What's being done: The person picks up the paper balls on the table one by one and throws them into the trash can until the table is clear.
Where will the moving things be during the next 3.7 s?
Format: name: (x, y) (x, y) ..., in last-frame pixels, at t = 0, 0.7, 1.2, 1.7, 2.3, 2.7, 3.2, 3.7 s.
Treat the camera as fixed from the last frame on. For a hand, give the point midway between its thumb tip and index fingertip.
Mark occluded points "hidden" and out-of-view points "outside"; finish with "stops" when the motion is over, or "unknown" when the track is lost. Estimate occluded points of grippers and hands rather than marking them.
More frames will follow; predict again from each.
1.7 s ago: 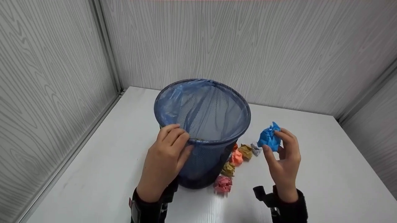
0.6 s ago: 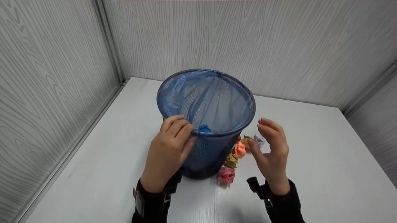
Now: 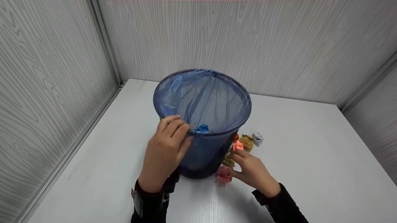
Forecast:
right hand: (225, 162) (218, 172) (217, 173) (218, 173) (217, 176) (217, 177) (219, 175) (227, 168)

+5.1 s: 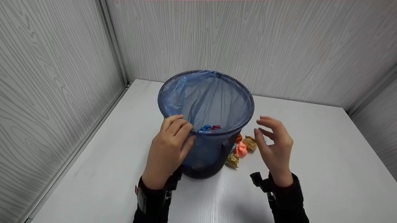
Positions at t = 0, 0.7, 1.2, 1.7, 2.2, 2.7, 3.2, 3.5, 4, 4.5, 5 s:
olive-yellow paper ball: (232, 160) (232, 159) (232, 163) (251, 144) (265, 139) (271, 131) (231, 117) hidden hidden hidden hidden

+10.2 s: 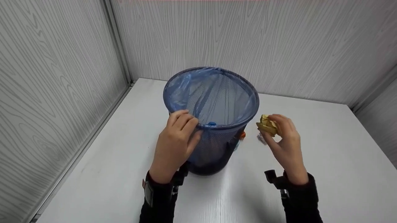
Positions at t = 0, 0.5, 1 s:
mustard-brown paper ball: (267, 126) (247, 121) (241, 113)
right hand: (262, 122) (247, 119) (240, 109)

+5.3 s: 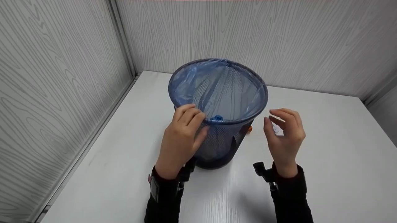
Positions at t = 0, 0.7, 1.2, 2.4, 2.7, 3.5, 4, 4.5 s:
white paper ball: (277, 129) (270, 131) (267, 132) (273, 119) (279, 117) (256, 107) hidden hidden
right hand: (266, 112) (266, 119) (263, 130) (267, 115) (274, 115) (252, 107) (251, 110) (259, 108)

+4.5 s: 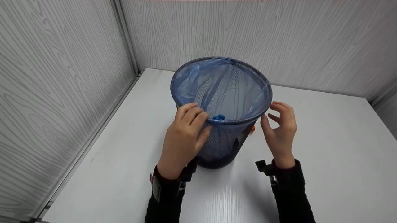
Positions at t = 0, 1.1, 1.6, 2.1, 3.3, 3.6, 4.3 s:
dark orange paper ball: (252, 129) hidden (250, 133) hidden (260, 121) (289, 102) (257, 97)
right hand: (263, 108) (244, 130) (245, 133) (244, 128) (256, 120) (282, 107) (254, 106)

